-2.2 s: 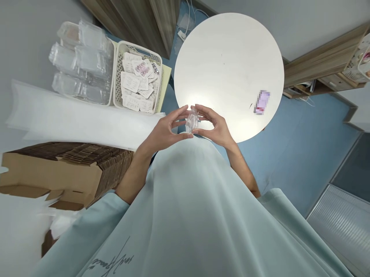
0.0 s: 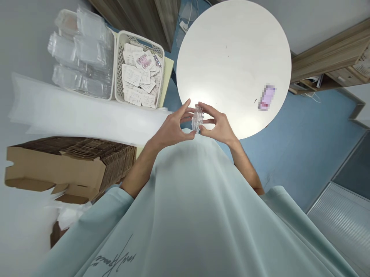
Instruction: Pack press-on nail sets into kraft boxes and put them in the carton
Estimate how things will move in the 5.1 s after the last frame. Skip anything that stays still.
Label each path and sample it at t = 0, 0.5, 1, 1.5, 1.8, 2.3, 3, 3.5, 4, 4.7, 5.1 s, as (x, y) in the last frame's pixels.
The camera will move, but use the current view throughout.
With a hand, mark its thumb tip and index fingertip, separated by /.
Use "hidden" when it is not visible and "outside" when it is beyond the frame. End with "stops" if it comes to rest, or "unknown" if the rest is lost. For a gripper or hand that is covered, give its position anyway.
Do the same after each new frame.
clear hinged plastic case: (197, 119) (198, 120) (194, 111) (182, 108) (173, 111) (174, 113) (185, 109) (186, 111) (187, 113) (194, 118) (194, 116)
card of dark press-on nails: (199, 114) (199, 114) (199, 114) (199, 114) (200, 113) (200, 113) (205, 106) (190, 123) (189, 123) (195, 129) (194, 127)
left hand: (199, 136)/(195, 97) (188, 127)/(192, 99) (179, 97)/(187, 104) (176, 103)/(173, 100) (167, 107)/(163, 103) (166, 109)/(166, 108) (179, 103)/(179, 101) (179, 103)/(180, 100) (180, 104)/(180, 102) (187, 114)/(191, 114) (187, 118)/(190, 117)
right hand: (197, 129)/(193, 101) (211, 129)/(201, 105) (211, 123)/(206, 110) (201, 113)/(204, 103) (202, 117)/(201, 110) (204, 117)/(202, 111) (208, 109)/(211, 103) (193, 121)/(193, 116) (192, 122)/(191, 117) (201, 100)/(198, 100) (206, 101)/(202, 97)

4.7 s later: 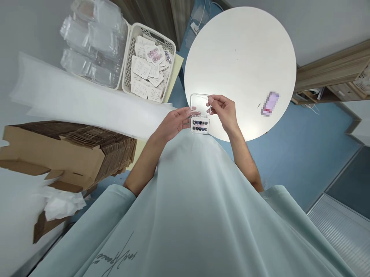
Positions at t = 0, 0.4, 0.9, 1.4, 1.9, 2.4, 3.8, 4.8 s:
card of dark press-on nails: (199, 125) (199, 124) (198, 115) (197, 112) (199, 111) (199, 114) (199, 114) (196, 113)
white foam wrapping sheet: (90, 100) (90, 100) (90, 100) (90, 100) (90, 100) (90, 100) (90, 100) (56, 102)
left hand: (194, 110)/(197, 110) (194, 114)/(195, 114) (190, 103)/(194, 107) (193, 108)/(193, 103) (196, 116)/(192, 102) (196, 116)/(194, 102) (184, 117)/(185, 112) (147, 126)/(151, 124)
right hand: (209, 97)/(205, 98) (214, 98)/(209, 95) (207, 123)/(203, 118) (206, 119)/(206, 122) (206, 115)/(206, 121) (204, 116)/(203, 122) (201, 118)/(200, 121) (153, 122)/(153, 121)

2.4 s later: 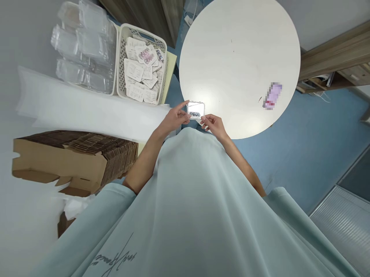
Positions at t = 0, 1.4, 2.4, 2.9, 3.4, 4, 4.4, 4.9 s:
white foam wrapping sheet: (91, 106) (91, 106) (63, 111) (56, 113) (60, 123) (223, 121) (256, 116) (283, 75)
left hand: (192, 116)/(191, 101) (182, 117)/(183, 112) (146, 128)/(150, 126) (142, 128)/(147, 128) (161, 134)/(163, 136) (229, 134)/(228, 136) (249, 123)/(247, 124) (271, 76)/(263, 73)
right hand: (200, 115)/(201, 121) (200, 117)/(199, 119) (151, 124)/(151, 123) (149, 122)/(150, 117) (157, 118)/(168, 120) (243, 108)/(243, 111) (271, 100)/(264, 106) (312, 22)/(290, 39)

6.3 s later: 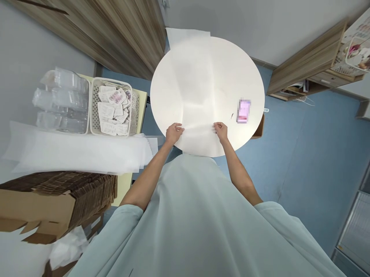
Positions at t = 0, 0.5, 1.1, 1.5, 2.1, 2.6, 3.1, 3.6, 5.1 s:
clear hinged plastic case: (171, 137) (173, 137) (176, 134) (177, 134) (197, 140) (199, 142) (199, 142) (199, 142) hidden
card of dark press-on nails: hidden (173, 138) (176, 134) (177, 134) (198, 140) (199, 142) (199, 142) (199, 142) hidden
white foam wrapping sheet: (195, 92) (199, 98) (201, 97) (203, 96) (205, 100) (202, 103) (194, 102) (196, 104) (192, 104)
left hand: (183, 129)/(182, 126) (173, 143)/(177, 135) (172, 141)/(172, 131) (182, 139)/(174, 131) (194, 146)/(197, 135) (195, 147)/(199, 136) (192, 141)/(192, 142) (191, 141)/(192, 142) (205, 153)/(203, 139)
right hand: (213, 121)/(214, 125) (215, 124)/(216, 126) (216, 141)/(217, 140) (216, 142)/(217, 141) (217, 141)/(218, 142) (209, 144)/(208, 144) (194, 146)/(193, 147) (204, 144)/(203, 143) (201, 141)/(204, 144)

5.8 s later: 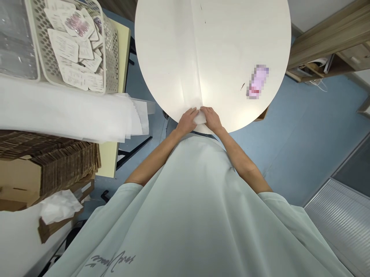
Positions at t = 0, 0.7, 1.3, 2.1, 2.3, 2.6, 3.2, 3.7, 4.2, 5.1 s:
white foam wrapping sheet: (190, 62) (192, 57) (193, 57) (193, 63) (193, 61) (194, 60) (191, 69) (188, 77) (188, 75) (184, 89)
left hand: (195, 122)/(199, 110) (190, 108)/(189, 109) (192, 106)/(195, 100) (190, 118)/(189, 112) (189, 111)/(187, 112) (191, 105)/(187, 102) (193, 118)/(194, 104) (189, 117)/(188, 113) (186, 110)/(184, 111) (192, 127)/(191, 113)
right hand: (205, 117)/(198, 110) (198, 107)/(200, 110) (195, 108)/(191, 99) (198, 117)/(197, 111) (198, 108)/(198, 109) (199, 103)/(200, 101) (197, 118)/(193, 106) (193, 114)/(195, 109) (194, 102)/(197, 104) (194, 125)/(191, 113)

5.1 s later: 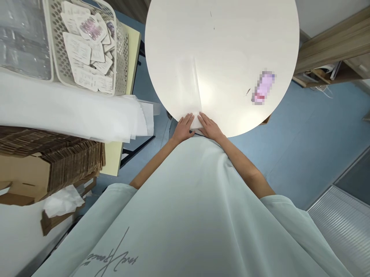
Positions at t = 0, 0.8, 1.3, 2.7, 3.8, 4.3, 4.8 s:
white foam wrapping sheet: (190, 92) (186, 87) (194, 90) (197, 94) (196, 107) (195, 102) (196, 109)
left hand: (196, 130)/(196, 116) (189, 109)/(184, 106) (192, 114)/(196, 105) (196, 104)/(197, 97) (193, 114)/(191, 111) (196, 104)/(186, 102) (192, 111)/(188, 110)
right hand: (198, 128)/(196, 116) (192, 103)/(197, 98) (196, 118)/(194, 105) (196, 106)/(194, 97) (199, 113)/(199, 110) (195, 101)/(198, 94) (196, 113)/(201, 113)

